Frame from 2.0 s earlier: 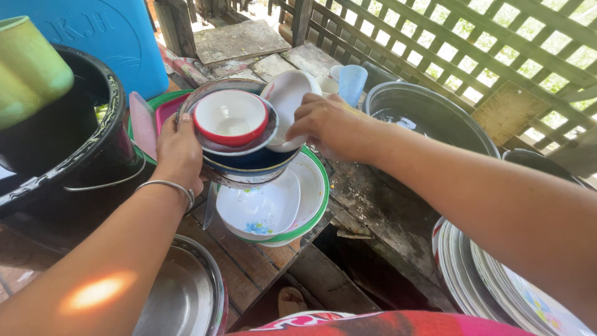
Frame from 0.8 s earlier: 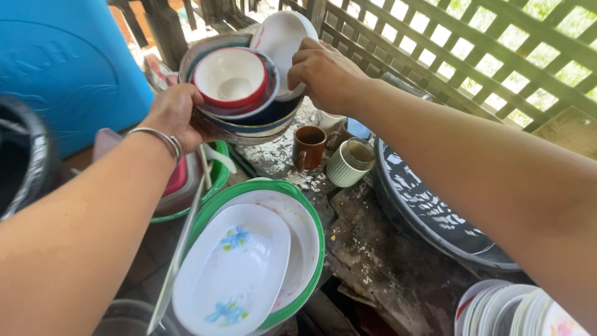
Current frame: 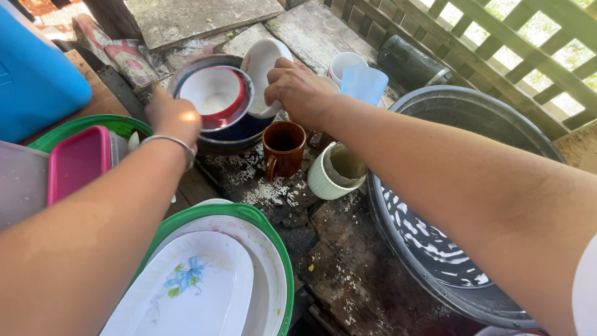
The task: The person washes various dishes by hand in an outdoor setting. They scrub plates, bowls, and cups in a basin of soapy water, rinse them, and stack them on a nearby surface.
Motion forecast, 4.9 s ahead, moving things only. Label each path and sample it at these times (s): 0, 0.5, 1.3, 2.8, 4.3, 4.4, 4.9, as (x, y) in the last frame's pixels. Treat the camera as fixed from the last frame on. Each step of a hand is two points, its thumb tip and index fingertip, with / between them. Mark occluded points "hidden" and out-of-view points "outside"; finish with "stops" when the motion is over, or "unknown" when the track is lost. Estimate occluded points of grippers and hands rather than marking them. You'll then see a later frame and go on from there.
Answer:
stack of bowls with red bowl on top: (222, 103) (218, 109) (216, 109) (216, 109) (216, 109) (216, 109) (202, 101)
small white bowl: (265, 75) (248, 99) (213, 136) (213, 136) (213, 136) (213, 136) (204, 116)
white oval dish with blue flowers: (182, 294) (182, 294) (182, 294) (215, 285) (87, 182) (66, 166) (66, 166)
white bowl with pink flowers: (259, 266) (259, 266) (259, 266) (247, 334) (260, 99) (252, 90) (301, 50)
left hand: (184, 103)/(175, 89) (222, 114)/(225, 98) (201, 128)/(201, 115) (167, 301)/(171, 292) (10, 187)/outside (27, 156)/(9, 127) (213, 131)/(202, 126)
right hand: (286, 104)/(271, 106) (270, 122)/(253, 116) (218, 200)/(229, 177) (279, 287)/(289, 269) (306, 73)/(336, 43) (294, 64)/(331, 17) (317, 29)/outside

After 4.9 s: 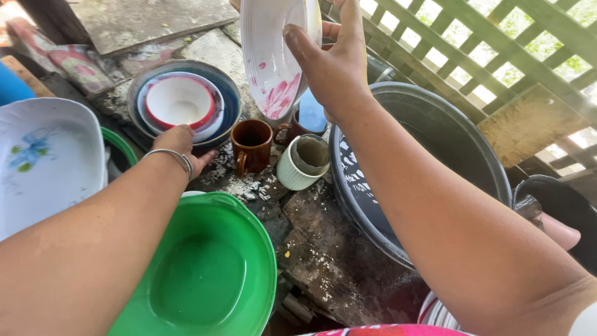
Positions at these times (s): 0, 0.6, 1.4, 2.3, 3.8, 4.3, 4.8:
stack of bowls with red bowl on top: (184, 105) (196, 99) (176, 104) (94, 288) stops
small white bowl: (187, 119) (201, 114) (182, 118) (155, 187) stops
white oval dish with blue flowers: (42, 168) (42, 168) (42, 168) (42, 168) (42, 168) (42, 168) (59, 149)
white bowl with pink flowers: (278, 51) (299, 62) (212, 141) (187, 184) stops
bright green plastic basin: (198, 273) (198, 273) (198, 273) (206, 287) (235, 271) (283, 100) (268, 135)
green basin of containers and utensils: (110, 159) (110, 159) (110, 159) (110, 159) (110, 159) (101, 210) (89, 186)
left hand: (195, 133)/(184, 130) (196, 126)/(180, 123) (156, 126)/(148, 115) (116, 205)/(117, 194) (142, 228)/(146, 223) (130, 218)/(137, 221) (116, 220)/(112, 214)
right hand: (289, 37)/outside (304, 44)/(339, 22) (239, 95)/(231, 96) (251, 219)/(253, 195) (368, 186)/(383, 206) (329, 115)/(333, 109) (289, 166)/(306, 154)

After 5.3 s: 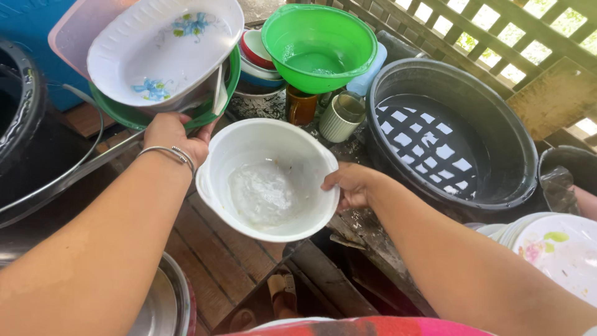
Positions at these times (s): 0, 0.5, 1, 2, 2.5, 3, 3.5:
white oval dish with blue flowers: (166, 49) (153, 46) (120, 70) (148, 156) (144, 135) stops
bright green plastic basin: (319, 47) (319, 47) (319, 47) (319, 47) (326, 41) (284, 198) (261, 248)
white plastic basin: (269, 179) (298, 121) (275, 109) (239, 173) (140, 161) stops
green basin of containers and utensils: (173, 93) (170, 95) (176, 105) (198, 168) (192, 152) stops
left hand: (186, 118)/(188, 116) (179, 116)/(188, 117) (169, 130)/(179, 126) (189, 189)/(199, 182) (225, 193)/(234, 199) (192, 162)/(192, 154) (376, 224)/(375, 194)
right hand: (324, 186)/(321, 174) (347, 133)/(347, 93) (320, 135)/(330, 86) (259, 140)/(252, 148) (355, 73)/(359, 71) (347, 168)/(350, 161) (415, 250)/(433, 226)

